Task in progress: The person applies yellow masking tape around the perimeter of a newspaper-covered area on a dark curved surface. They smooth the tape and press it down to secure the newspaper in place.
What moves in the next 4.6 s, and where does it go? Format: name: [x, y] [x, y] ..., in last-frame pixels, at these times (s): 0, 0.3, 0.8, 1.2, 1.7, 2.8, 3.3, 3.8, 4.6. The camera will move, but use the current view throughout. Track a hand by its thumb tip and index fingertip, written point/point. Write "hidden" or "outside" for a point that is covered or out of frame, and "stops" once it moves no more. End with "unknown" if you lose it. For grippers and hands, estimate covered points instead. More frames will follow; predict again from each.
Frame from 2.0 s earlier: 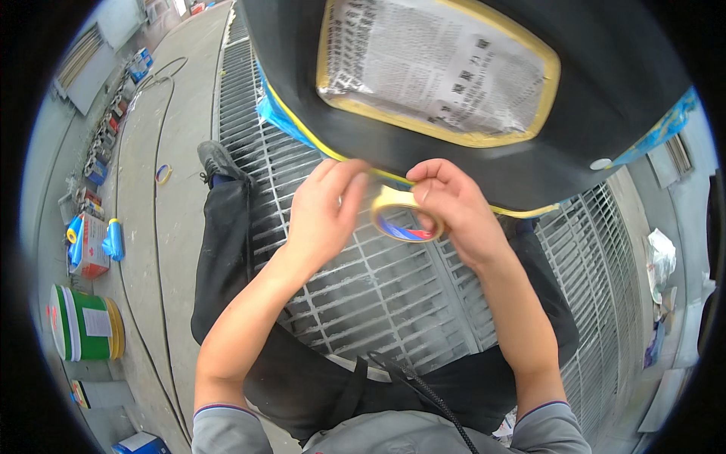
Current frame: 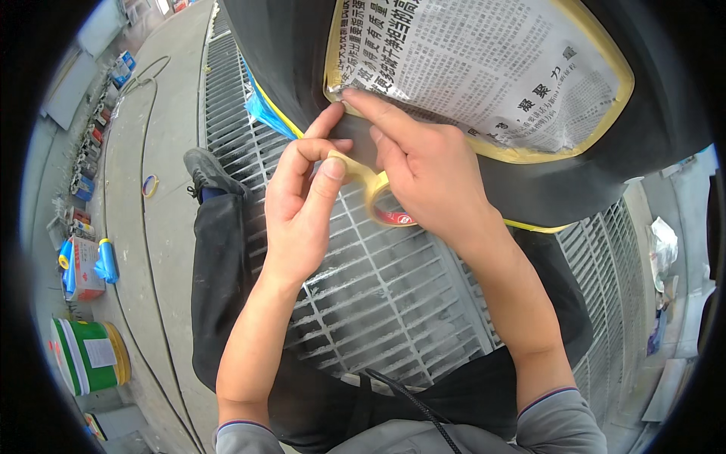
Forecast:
roll of yellow masking tape: [394, 200] [392, 201] [393, 202] [390, 203] [387, 205] [348, 204] [310, 216] [300, 211] [304, 190]
short strip of yellow masking tape: [349, 166] [344, 167] [336, 164] [352, 166] [334, 172] [292, 216] [206, 231] [183, 247] [294, 157]
left hand: [338, 158]/[344, 156] [329, 159]/[332, 155] [313, 152]/[321, 150] [337, 158]/[335, 153] [314, 163]/[317, 162] [273, 210]/[277, 206] [174, 237]/[181, 221] [144, 257]/[152, 239] [272, 152]/[275, 144]
right hand: [384, 135]/[355, 97] [380, 137]/[352, 99] [383, 142]/[353, 97] [371, 150]/[353, 93] [379, 147]/[349, 100] [348, 146]/[344, 97] [316, 143]/[328, 89] [308, 138]/[322, 81] [311, 166]/[339, 87]

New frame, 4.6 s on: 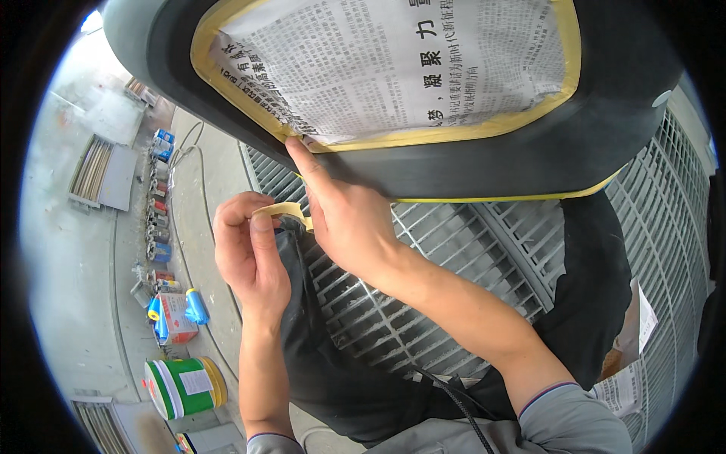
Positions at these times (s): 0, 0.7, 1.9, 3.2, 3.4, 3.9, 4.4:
roll of yellow masking tape: [311, 225] [332, 231] [322, 192] [381, 192] [377, 194] [369, 197] [377, 209]
short strip of yellow masking tape: [280, 209] [303, 203] [268, 226] [345, 190] [342, 190] [339, 182] [326, 187]
left hand: [261, 212]/[263, 204] [284, 202]/[290, 195] [245, 228]/[255, 218] [326, 179]/[324, 169] [323, 177]/[322, 167] [322, 173]/[323, 166] [298, 180]/[305, 175]
right hand: [315, 202]/[306, 132] [330, 188]/[323, 141] [312, 129]/[314, 142] [343, 144]/[335, 127] [343, 144]/[334, 129] [343, 152]/[322, 130] [360, 168]/[324, 131]

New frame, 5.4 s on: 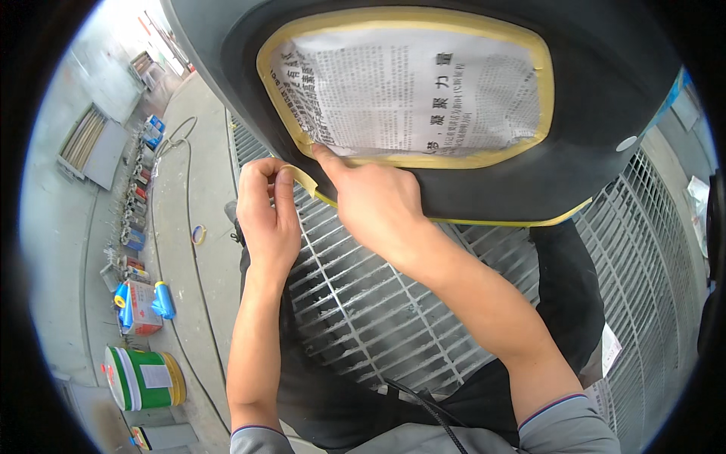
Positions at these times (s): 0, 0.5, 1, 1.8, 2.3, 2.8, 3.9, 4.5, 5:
roll of yellow masking tape: [331, 214] [312, 212] [311, 214] [302, 209] [292, 177] hidden [303, 188] [321, 194] [334, 217]
short strip of yellow masking tape: [301, 177] [313, 162] [324, 149] [312, 141] [311, 138] [312, 134] [315, 141] [309, 148] [309, 148]
left hand: [285, 171]/[283, 170] [285, 163]/[286, 153] [271, 150]/[262, 145] [287, 140]/[263, 147] [288, 133]/[261, 154] [294, 136]/[261, 155] [294, 143]/[263, 160] [297, 143]/[269, 161] [298, 144]/[277, 165]
right hand: [346, 183]/[327, 149] [312, 172]/[304, 185] [322, 165]/[307, 180] [306, 156]/[295, 170] [309, 144]/[305, 159] [308, 145]/[303, 160] [314, 165]/[310, 154] [337, 177]/[335, 156] [349, 197]/[345, 177]

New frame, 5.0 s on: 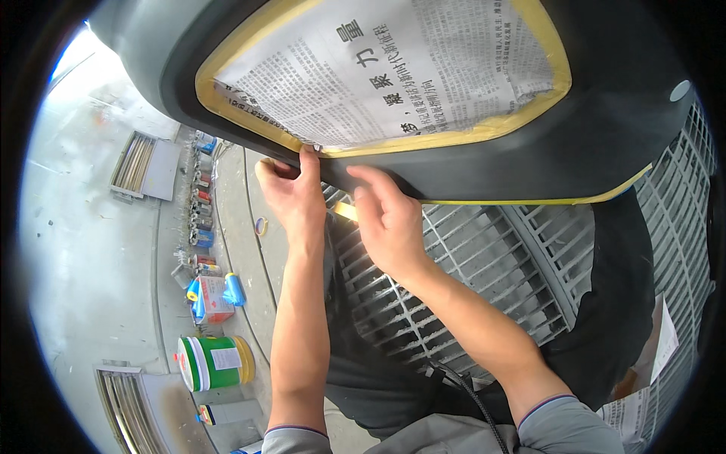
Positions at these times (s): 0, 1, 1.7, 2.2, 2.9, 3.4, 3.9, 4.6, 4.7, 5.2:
roll of yellow masking tape: [346, 212] [353, 216] [352, 219] [356, 234] [376, 247] [353, 221] [351, 201] [353, 215] [355, 218] [352, 207]
short strip of yellow masking tape: hidden hidden hidden hidden hidden [262, 208] [280, 171] [283, 161] stops
left hand: [305, 143]/[291, 167] [289, 133]/[279, 160] [288, 130]/[282, 150] [328, 217]/[341, 207] [332, 260]/[323, 258] [298, 175]/[309, 168] [318, 158]/[277, 145] [318, 143]/[281, 142] stops
right hand: [359, 189]/[352, 169] [362, 195]/[357, 175] [362, 209]/[356, 187] [351, 251]/[348, 203] [381, 228]/[377, 224] [334, 176]/[341, 180] [332, 151]/[337, 161] [334, 153]/[348, 163] [335, 154]/[348, 165] [340, 152]/[349, 162]

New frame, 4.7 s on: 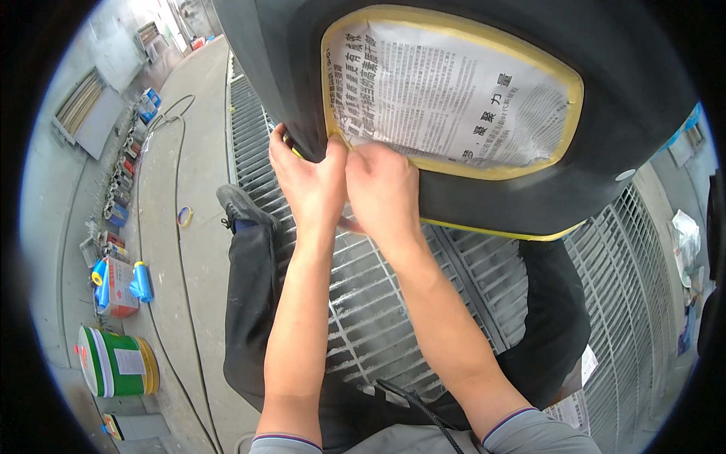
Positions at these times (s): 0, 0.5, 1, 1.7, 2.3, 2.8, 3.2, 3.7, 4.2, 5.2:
roll of yellow masking tape: [351, 220] [349, 210] [348, 205] [378, 233] [478, 306] [476, 302] hidden hidden hidden [470, 292]
left hand: [333, 138]/[284, 126] [335, 138]/[285, 124] [338, 140]/[285, 128] [345, 137]/[290, 137] [359, 143]/[288, 138] [331, 134]/[292, 136] [329, 132]/[290, 136] [327, 131]/[290, 137] [332, 133]/[294, 135] [362, 150]/[294, 138]
right hand: [354, 154]/[356, 168] [358, 154]/[357, 167] [355, 160]/[355, 160] [375, 197]/[368, 187] [463, 305]/[458, 297] [468, 306]/[461, 297] [471, 306]/[462, 294] [471, 306]/[464, 296] [470, 306]/[462, 294] [461, 298]/[447, 281]

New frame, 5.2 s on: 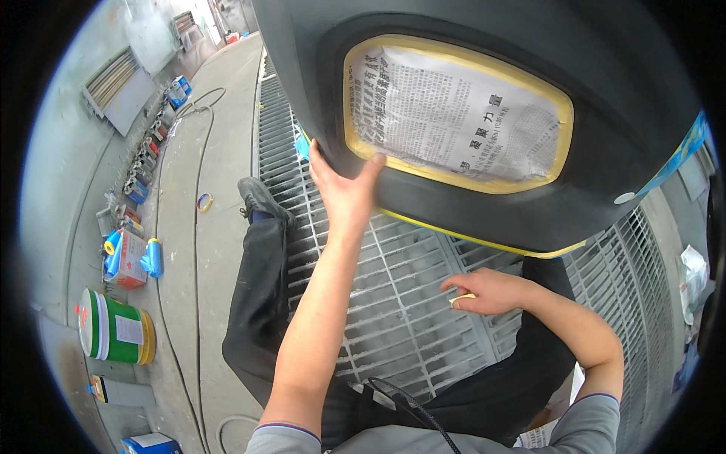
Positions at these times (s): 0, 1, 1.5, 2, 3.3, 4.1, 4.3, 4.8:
roll of yellow masking tape: [464, 301] [428, 271] [448, 277] [398, 262] [386, 215] stops
short strip of yellow masking tape: hidden hidden [371, 239] [366, 231] [359, 154] [364, 151] stops
left hand: [376, 157]/[315, 140] [402, 264]/[398, 262] [354, 233]/[361, 239] [354, 226]/[358, 226] [351, 159]/[336, 159] [358, 154]/[333, 161] [358, 155]/[334, 161] [368, 156]/[334, 159]
right hand: [454, 305]/[443, 288] [435, 286]/[427, 255] [443, 252]/[440, 240] [383, 229]/[390, 231] [381, 159]/[384, 167] [383, 160]/[389, 166] stops

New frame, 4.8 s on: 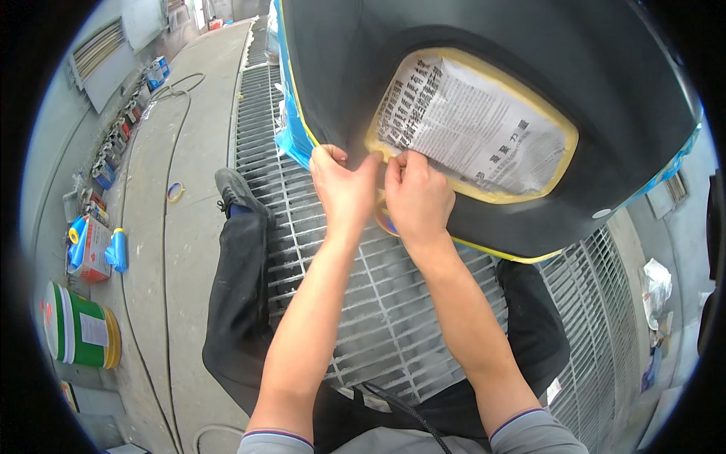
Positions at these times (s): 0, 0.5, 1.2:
roll of yellow masking tape: [388, 216] [488, 314] [502, 318]
left hand: [375, 158]/[339, 157] [385, 158]/[324, 144] [358, 152]/[320, 145]
right hand: [394, 165]/[401, 168] [460, 294]/[458, 283] [474, 313]/[471, 308]

